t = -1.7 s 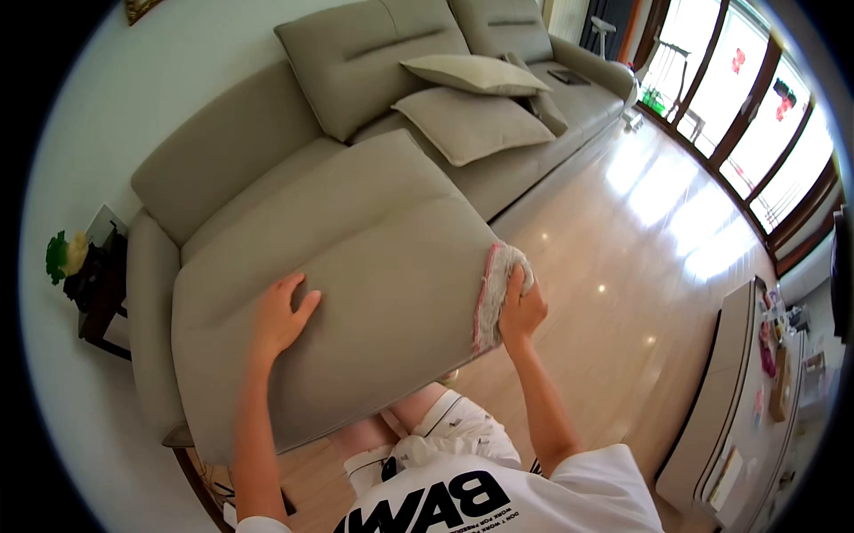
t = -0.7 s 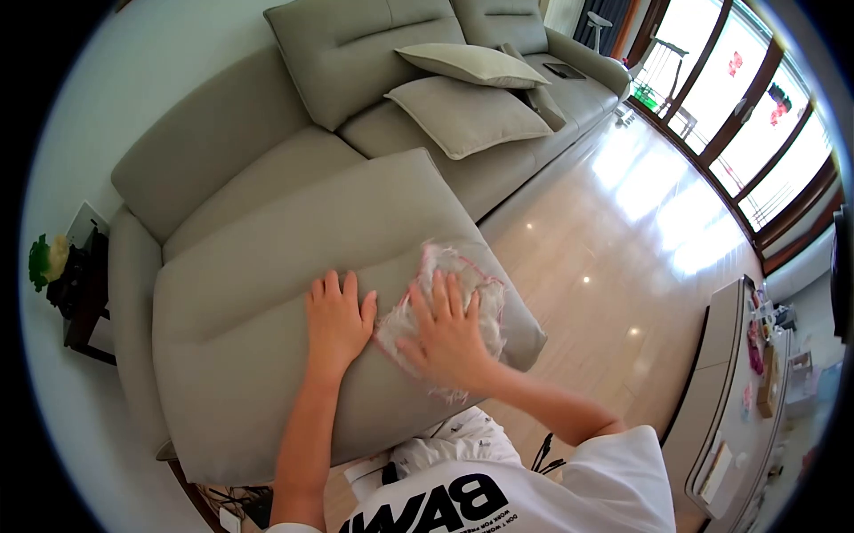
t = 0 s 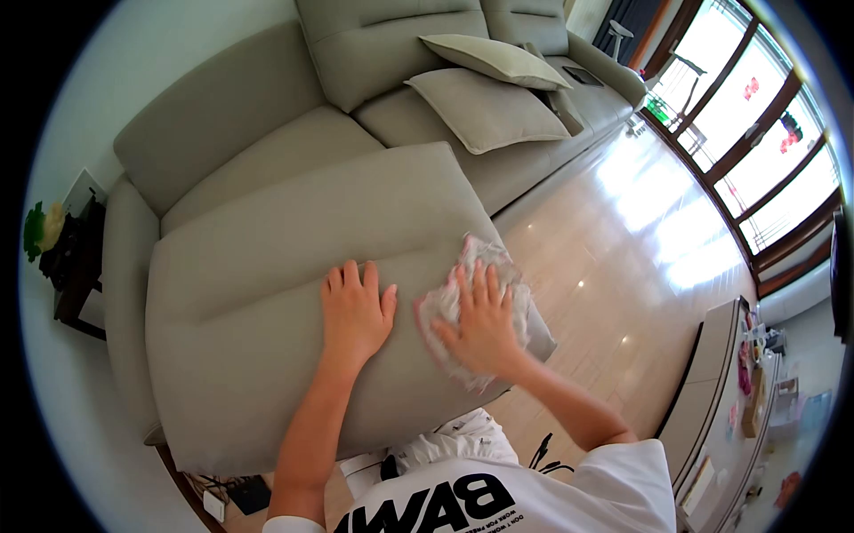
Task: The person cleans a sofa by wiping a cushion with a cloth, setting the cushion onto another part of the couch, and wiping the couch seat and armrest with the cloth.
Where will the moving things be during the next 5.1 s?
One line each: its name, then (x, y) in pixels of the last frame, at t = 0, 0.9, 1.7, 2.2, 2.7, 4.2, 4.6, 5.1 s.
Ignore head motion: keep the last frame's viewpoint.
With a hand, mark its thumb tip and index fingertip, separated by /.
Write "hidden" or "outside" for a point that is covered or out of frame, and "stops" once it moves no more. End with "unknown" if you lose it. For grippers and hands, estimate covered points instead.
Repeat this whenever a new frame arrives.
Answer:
white cloth with pink trim: (472, 312) (514, 328) (539, 350) (492, 246) (547, 351) (489, 361) (484, 256) (456, 265)
large grey sofa back cushion: (340, 304) (358, 300) (378, 299) (380, 308) (392, 307) (375, 321) (345, 324) (330, 308)
left hand: (389, 289)/(370, 268) (391, 293)/(375, 269) (390, 292)/(376, 270) (389, 287)/(375, 266) (391, 290)/(378, 268) (383, 283)/(369, 265) (383, 283)/(368, 265) (361, 277)/(361, 267)
right hand: (433, 323)/(469, 264) (493, 341)/(506, 294) (543, 333)/(531, 323) (487, 223)/(473, 229) (549, 333)/(534, 330) (458, 386)/(474, 351) (463, 270)/(467, 235) (429, 290)/(417, 250)

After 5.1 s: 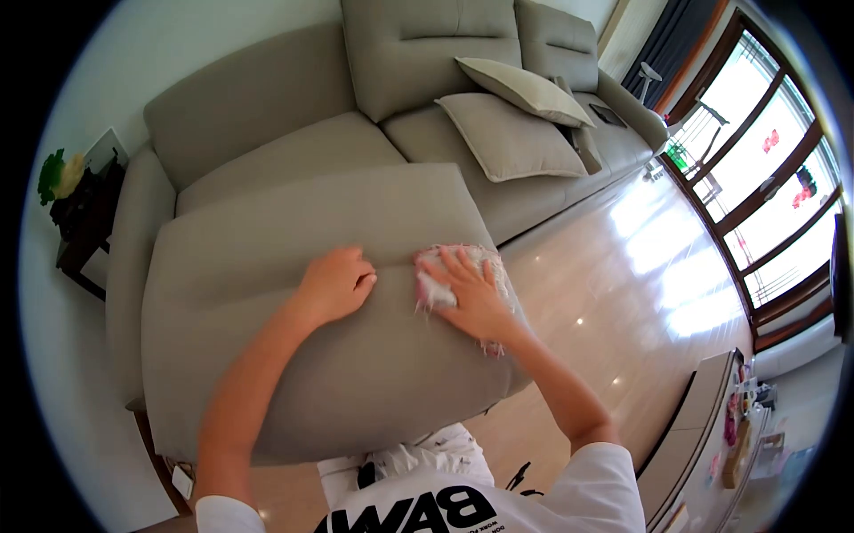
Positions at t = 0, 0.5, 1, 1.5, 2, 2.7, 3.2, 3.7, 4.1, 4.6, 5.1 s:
white cloth with pink trim: (460, 286) (449, 162) (473, 233) (427, 166) (299, 189) (322, 235) (412, 192) (302, 230) (282, 219) (424, 206) (226, 242)
large grey sofa back cushion: (334, 309) (317, 308) (334, 314) (317, 309) (316, 310) (314, 306) (313, 306) (309, 305) (304, 305) (308, 307) (314, 306)
left hand: (368, 285)/(369, 275) (360, 274)/(362, 250) (358, 277)/(360, 255) (359, 267)/(358, 245) (327, 253)/(329, 249) (264, 237)/(263, 225) (252, 230)/(252, 219) (241, 230)/(239, 215) (219, 230)/(221, 215) (194, 252)/(192, 244) (169, 271)/(162, 263)
right hand: (431, 306)/(425, 267) (442, 142)/(469, 128) (459, 252)/(469, 233) (406, 153)/(424, 169) (273, 204)/(280, 193) (297, 291)/(283, 262) (402, 197)/(395, 169) (269, 287)/(254, 244) (256, 282)/(234, 237) (399, 236)/(412, 189) (205, 279)/(197, 238)

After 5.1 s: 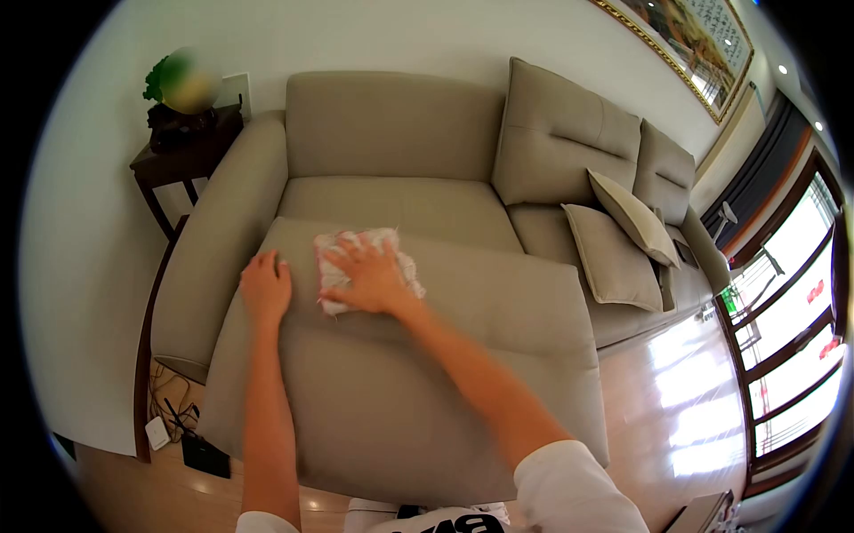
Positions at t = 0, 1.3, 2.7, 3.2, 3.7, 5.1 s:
white cloth with pink trim: (366, 269) (434, 275) (322, 378) (361, 380) (265, 392) (276, 315)
large grey sofa back cushion: (407, 357) (396, 391) (409, 391) stops
left hand: (283, 262)/(274, 249) (271, 349)/(249, 362) (302, 378)/(297, 372) (311, 383)/(305, 368) (268, 444)/(262, 428) (280, 315)/(259, 293)
right hand: (329, 294)/(332, 248) (410, 268)/(412, 267) (325, 409)/(308, 384) (350, 367)/(356, 353) (318, 372)/(318, 363) (413, 331)/(411, 325)

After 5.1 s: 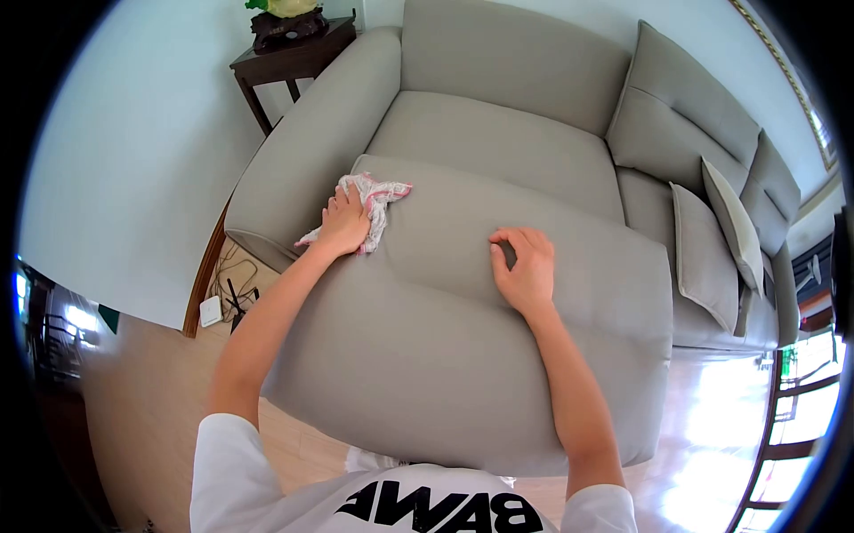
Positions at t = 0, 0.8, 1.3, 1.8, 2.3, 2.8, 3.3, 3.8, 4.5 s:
white cloth with pink trim: (363, 208) (449, 253) (509, 260) (489, 215) (470, 207) (576, 220) (488, 183) (379, 177) (353, 194)
large grey sofa back cushion: (474, 313) (493, 323) (498, 326) (497, 325) (496, 325) (501, 318) (488, 311) (473, 313) (464, 314)
left hand: (367, 208)/(350, 184) (464, 289)/(468, 217) (506, 283)/(523, 221) (511, 227)/(494, 179) (481, 221)/(469, 174) (600, 226)/(571, 215) (504, 180)/(478, 187) (379, 182)/(365, 168) (362, 197)/(346, 199)
right hand: (500, 250)/(499, 242) (548, 298)/(575, 253) (580, 287)/(600, 258) (554, 283)/(587, 253) (552, 287)/(591, 256) (553, 283)/(592, 255) (553, 284)/(589, 253) stops

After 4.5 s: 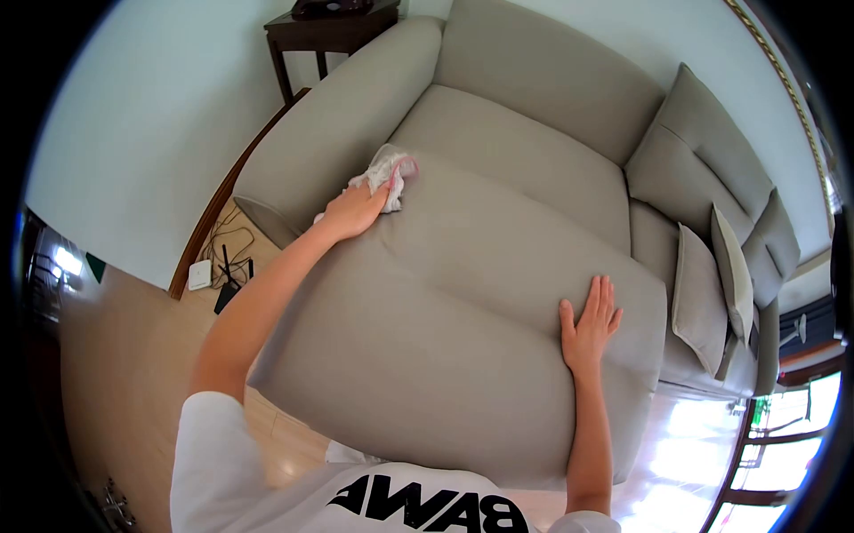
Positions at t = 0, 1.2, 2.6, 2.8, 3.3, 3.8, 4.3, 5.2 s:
white cloth with pink trim: (379, 181) (543, 227) (644, 296) (592, 302) (647, 295) (649, 343) (571, 340) (638, 434)
large grey sofa back cushion: (467, 320) (530, 351) (528, 335) (551, 336) (555, 325) (537, 338) (541, 357) (540, 365)
left hand: (390, 187)/(369, 185) (569, 244)/(559, 212) (554, 255)/(551, 235) (555, 259)/(553, 234) (555, 256)/(555, 237) (556, 257)/(556, 238) (549, 259)/(553, 238) (549, 263)/(553, 241)
right hand: (563, 304)/(599, 278) (582, 305)/(612, 285) (618, 276)/(638, 267) (547, 303)/(577, 263) (646, 282)/(650, 279) (632, 331)/(657, 326) (523, 351)/(544, 321) (637, 435)/(623, 438)

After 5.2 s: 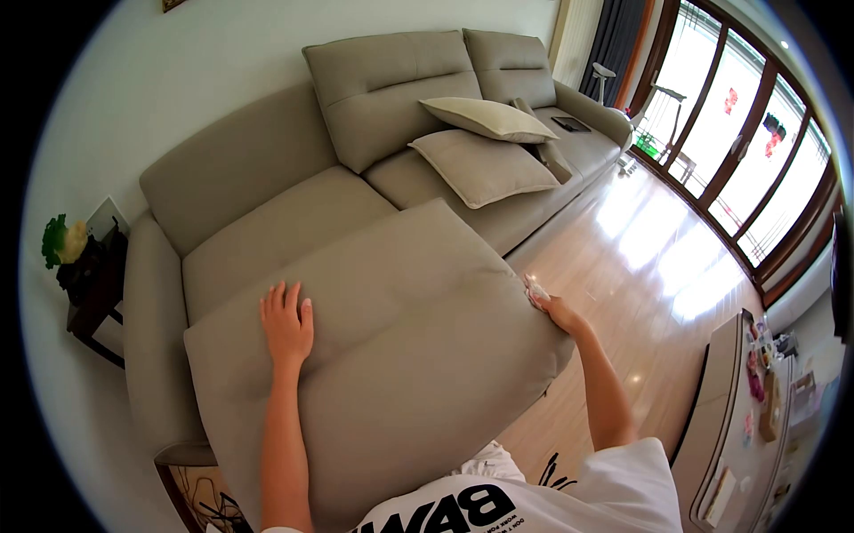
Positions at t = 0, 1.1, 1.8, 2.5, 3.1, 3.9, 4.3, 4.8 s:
white cloth with pink trim: (536, 292) (554, 307) (573, 303) (623, 139) (475, 152) (397, 297) (397, 270) (317, 309)
large grey sofa back cushion: (376, 357) (378, 355) (394, 333) (449, 132) (480, 121) stops
left hand: (303, 300)/(295, 285) (234, 437)/(241, 434) (233, 433)/(233, 428) (309, 139)/(293, 161) (363, 288)/(364, 284) (302, 349)/(296, 341) (289, 318)/(272, 307) (281, 326)/(272, 310)
right hand: (534, 295)/(535, 306) (544, 302)/(545, 294) (565, 304)/(562, 289) (614, 126)/(607, 127) (460, 141)/(468, 142) (388, 300)/(397, 273) (373, 261)/(395, 237) (299, 320)/(288, 297)

